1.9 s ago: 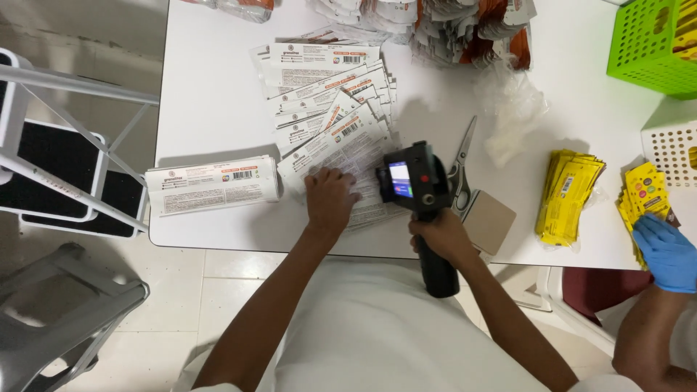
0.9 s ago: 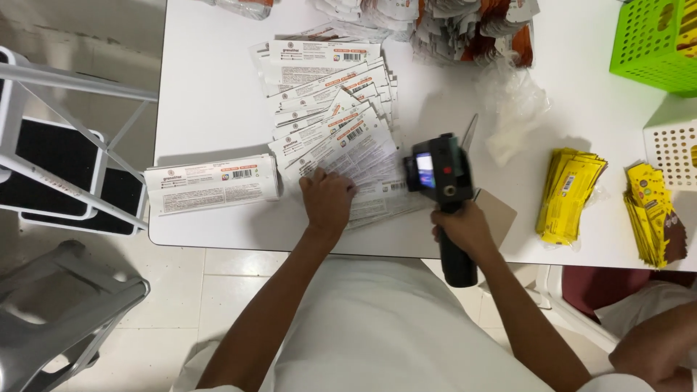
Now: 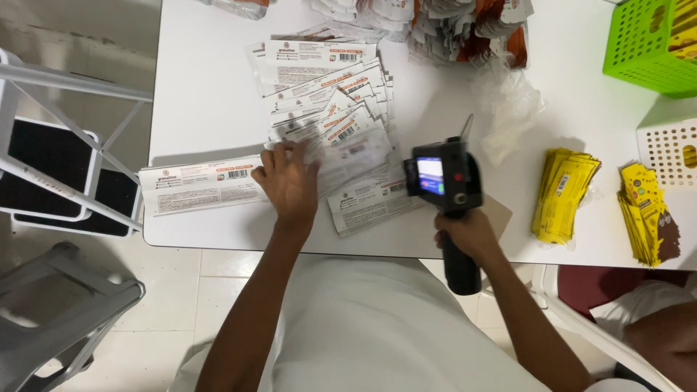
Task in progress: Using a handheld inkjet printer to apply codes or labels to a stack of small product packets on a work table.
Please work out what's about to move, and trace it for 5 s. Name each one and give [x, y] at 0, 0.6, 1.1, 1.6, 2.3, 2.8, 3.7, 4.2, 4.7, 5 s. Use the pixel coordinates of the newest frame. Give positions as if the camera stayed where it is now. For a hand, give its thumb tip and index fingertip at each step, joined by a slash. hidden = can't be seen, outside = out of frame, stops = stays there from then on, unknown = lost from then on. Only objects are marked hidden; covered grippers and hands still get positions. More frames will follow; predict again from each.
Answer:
black handheld inkjet printer: [450, 194] [465, 190] [414, 197] [462, 189] [459, 189] [432, 191] [458, 195] [468, 200] [404, 211] [448, 202]
left hand: [322, 169]/[315, 155] [345, 190]/[343, 187] [355, 202]/[348, 192] [330, 176]/[324, 178] [325, 180]/[321, 174] [349, 199]/[346, 198] [331, 158]/[326, 156] [377, 218]/[379, 186] [351, 215]/[353, 194] [392, 234]/[390, 198]
right hand: [430, 223]/[435, 228] [444, 221]/[447, 225] [402, 229]/[408, 233] [435, 219]/[442, 226] [433, 219]/[440, 223] [420, 220]/[425, 223] [440, 226]/[442, 230] [445, 233]/[447, 237] [391, 238]/[395, 242] [428, 229]/[432, 236]

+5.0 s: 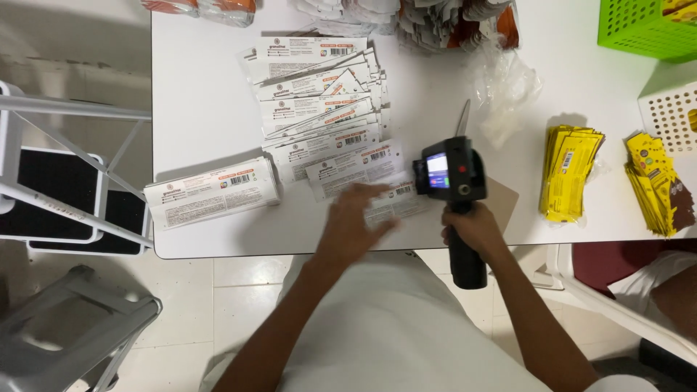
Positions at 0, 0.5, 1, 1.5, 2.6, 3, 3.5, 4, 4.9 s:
black handheld inkjet printer: [455, 191] [475, 190] [472, 197] [434, 194] [424, 200] [465, 192] [436, 194] [418, 200] [416, 199]
left hand: [402, 227]/[397, 192] [400, 202]/[390, 205] [333, 164]/[327, 149] [352, 195]/[350, 193] [352, 190]/[343, 179] [345, 188]/[343, 187] [356, 198]/[352, 193] [361, 204]/[357, 194] [356, 199]/[351, 196]
right hand: [437, 219]/[442, 225] [453, 222]/[455, 216] [452, 228]/[454, 230] [420, 221]/[428, 225] [411, 230]/[418, 237] [443, 222]/[448, 225] [422, 223]/[429, 228] [408, 230]/[415, 234] [405, 227]/[415, 231]

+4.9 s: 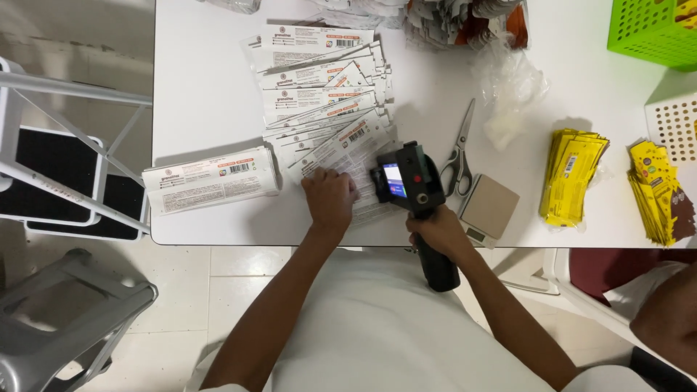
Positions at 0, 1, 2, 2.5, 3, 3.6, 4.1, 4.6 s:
black handheld inkjet printer: [415, 196] [459, 190] [467, 193] [417, 192] [479, 190] [416, 199] [444, 195] [456, 192]
left hand: [355, 194]/[350, 191] [347, 186]/[343, 178] [340, 178]/[337, 176] [361, 195]/[354, 186] [356, 192]/[355, 190] [363, 199]/[356, 189] [349, 186]/[339, 168] [357, 201]/[353, 193]
right hand: [402, 224]/[412, 228] [435, 217]/[440, 222] [445, 221]/[449, 227] [406, 222]/[413, 223] [458, 220]/[460, 221] [402, 227]/[412, 231] [428, 225]/[432, 231] [437, 220]/[442, 225]

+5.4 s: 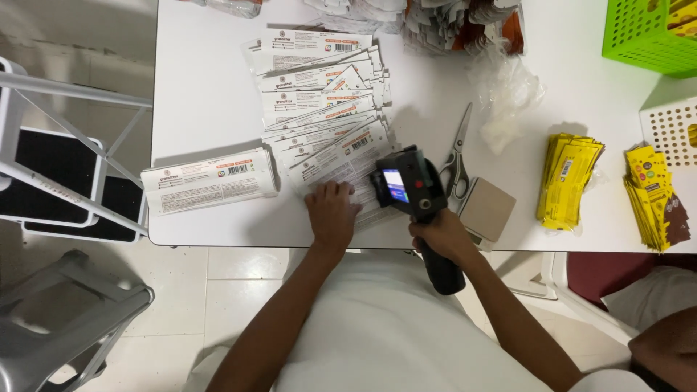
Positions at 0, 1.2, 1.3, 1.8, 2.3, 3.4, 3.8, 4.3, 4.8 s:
black handheld inkjet printer: [416, 200] [421, 204] [412, 202] [451, 201] [437, 196] [479, 199] [437, 207] [456, 191] [451, 125]
left hand: [358, 206]/[349, 194] [357, 200]/[349, 188] [358, 203]/[351, 194] [338, 180]/[328, 168] [353, 202]/[349, 195] [357, 203]/[360, 200] [358, 199]/[350, 182] [357, 206]/[355, 203] [341, 206]/[345, 190]
right hand: [404, 229]/[413, 230] [408, 232]/[416, 234] [399, 232]/[407, 234] [430, 228]/[435, 235] [424, 224]/[430, 228] [457, 224]/[459, 223] [419, 236]/[425, 239] [433, 215]/[435, 211] [428, 142]/[442, 145]

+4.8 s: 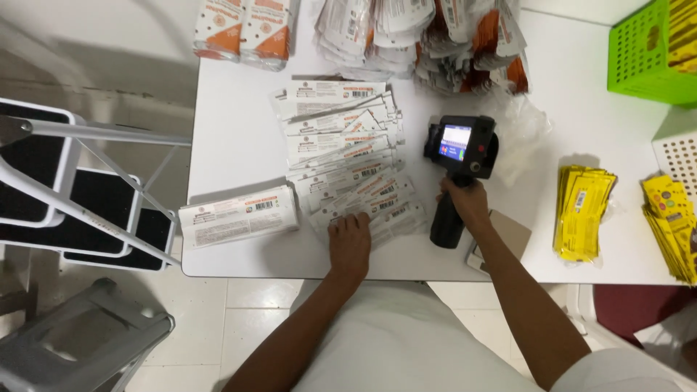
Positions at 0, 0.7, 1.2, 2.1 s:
pile of white barcoded packets: [346, 158] [366, 158] [381, 166] [412, 161]
left hand: [357, 240]/[360, 225] [395, 127]/[347, 108] [423, 142]/[364, 137] [394, 199]/[382, 149]
right hand: [437, 180]/[451, 182] [385, 201]/[404, 196] [393, 181]/[415, 170] [390, 200]/[410, 168]

